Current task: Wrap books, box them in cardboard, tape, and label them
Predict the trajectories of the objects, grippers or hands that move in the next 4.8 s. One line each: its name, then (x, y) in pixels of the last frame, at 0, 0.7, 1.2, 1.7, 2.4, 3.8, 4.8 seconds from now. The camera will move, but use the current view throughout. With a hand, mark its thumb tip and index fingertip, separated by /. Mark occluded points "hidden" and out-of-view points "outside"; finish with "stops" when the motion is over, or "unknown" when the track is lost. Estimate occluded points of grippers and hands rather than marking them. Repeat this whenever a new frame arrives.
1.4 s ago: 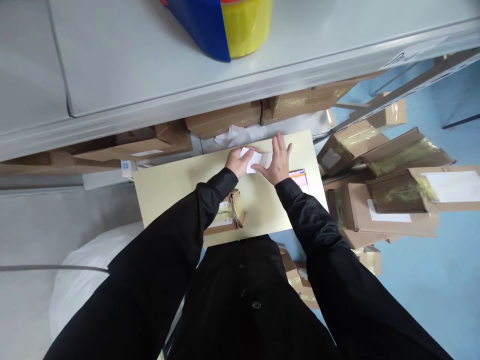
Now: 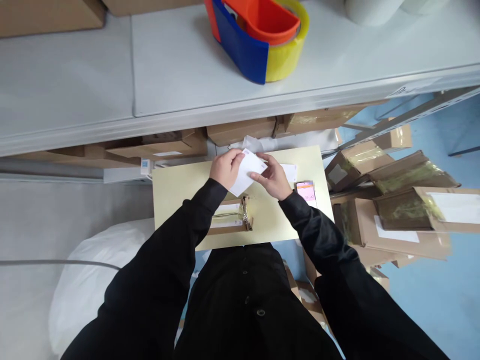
white adhesive label: (246, 172) (153, 284) outside outside outside (130, 355) (221, 264)
left hand: (241, 154)/(244, 156) (124, 347)/(163, 293) outside outside outside (127, 359)/outside (128, 137)/(128, 138)
right hand: (251, 174)/(256, 155) (188, 318)/(155, 318) outside outside outside outside/(149, 359) (227, 282)/(236, 276)

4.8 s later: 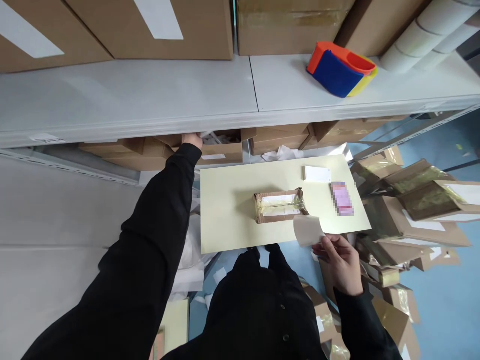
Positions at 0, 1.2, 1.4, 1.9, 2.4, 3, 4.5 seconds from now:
white adhesive label: (307, 231) (317, 239) (304, 235) (282, 205) (279, 204) (289, 203) (282, 204)
left hand: (210, 134)/(208, 135) (292, 241)/(288, 241) (281, 237)/(277, 238) (264, 206)/(262, 206) (264, 205)/(262, 205) (284, 215)/(280, 197) (282, 224)/(276, 205)
right hand: (323, 240)/(322, 241) (334, 231)/(330, 233) (320, 228)/(316, 231) (297, 202)/(296, 203) (294, 200)/(294, 202) (288, 211)/(290, 192) (293, 228)/(288, 207)

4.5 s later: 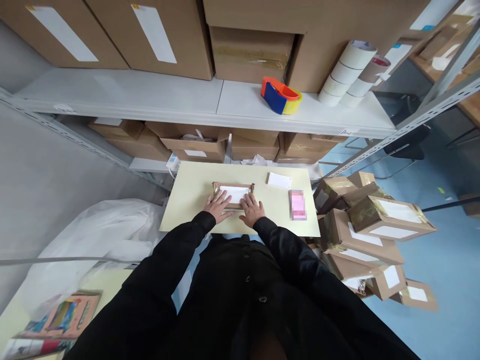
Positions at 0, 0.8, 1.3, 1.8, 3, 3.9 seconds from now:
white adhesive label: (234, 194) (233, 194) (233, 196) (232, 197) (426, 308) hidden
small taped cardboard box: (233, 196) (233, 196) (234, 198) (232, 199) (414, 317) hidden
left hand: (232, 212)/(231, 197) (212, 200)/(200, 193) (215, 199)/(211, 197) (214, 198)/(213, 196) (380, 292)/(371, 268) (211, 225)/(210, 219)
right hand: (240, 217)/(241, 200) (241, 215)/(257, 194) (247, 214)/(254, 195) (240, 204)/(254, 199) (441, 343)/outside (251, 229)/(249, 224)

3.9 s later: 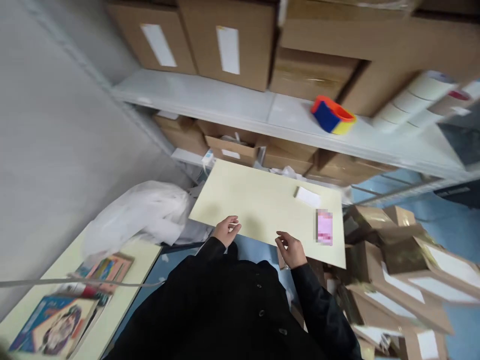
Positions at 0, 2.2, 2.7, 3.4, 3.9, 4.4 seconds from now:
peach book with landscape cover: (109, 272) (100, 276) (102, 277) (88, 283) outside (52, 307)
left hand: (240, 226)/(238, 220) (104, 276)/(95, 269) (99, 289)/(91, 270) (84, 297)/(85, 286) outside (47, 337)/(73, 316)
right hand: (277, 240)/(274, 235) (130, 273)/(136, 262) (135, 269)/(143, 257) (109, 264)/(123, 256) outside/(32, 294) (84, 281)/(103, 263)

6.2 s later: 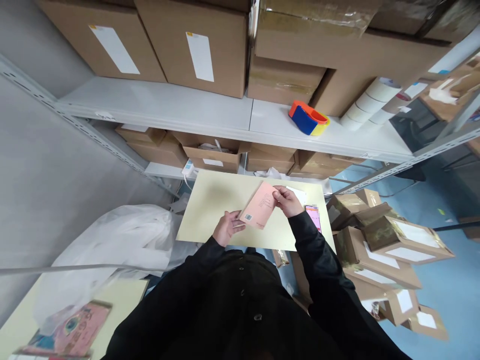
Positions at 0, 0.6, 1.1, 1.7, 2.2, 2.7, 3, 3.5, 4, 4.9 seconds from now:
peach book with landscape cover: (259, 205) (260, 210) (266, 216) (263, 203) (251, 202) (218, 191) (206, 184) stops
left hand: (237, 212)/(246, 214) (246, 225)/(242, 218) (250, 225)/(249, 221) (251, 222)/(246, 219) (242, 219)/(238, 220) (209, 204)/(208, 197) (199, 196)/(200, 192) (199, 195)/(199, 188) (201, 192)/(200, 187) (316, 119)/(309, 119)
right hand: (272, 192)/(268, 191) (276, 195)/(275, 190) (274, 203)/(270, 184) (279, 192)/(278, 192) (269, 207)/(264, 203) (225, 193)/(225, 192) (214, 188)/(212, 188) (214, 187)/(214, 186) (217, 189)/(218, 188) unknown

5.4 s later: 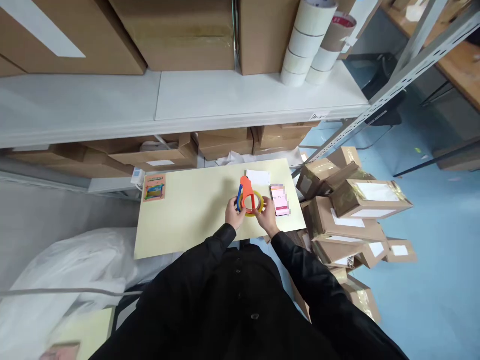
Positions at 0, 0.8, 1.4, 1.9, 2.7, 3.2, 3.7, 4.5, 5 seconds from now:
translucent white wrapping sheet: hidden hidden (118, 284) (98, 291) (179, 233) (184, 223) (191, 223) (189, 223) (198, 219)
left hand: (246, 207)/(240, 198) (226, 224)/(214, 212) (117, 295)/(100, 295) (85, 308)/(83, 288) (130, 241)/(138, 234) (153, 226)/(159, 225) (156, 224)/(159, 223) (172, 252)/(169, 234) (151, 197)/(149, 194)
right hand: (256, 209)/(262, 197) (245, 217)/(247, 203) (140, 278)/(135, 271) (112, 282)/(114, 282) (213, 212)/(224, 205) (202, 231)/(187, 227) (214, 226)/(211, 232) (202, 232)/(204, 216) (157, 198)/(164, 192)

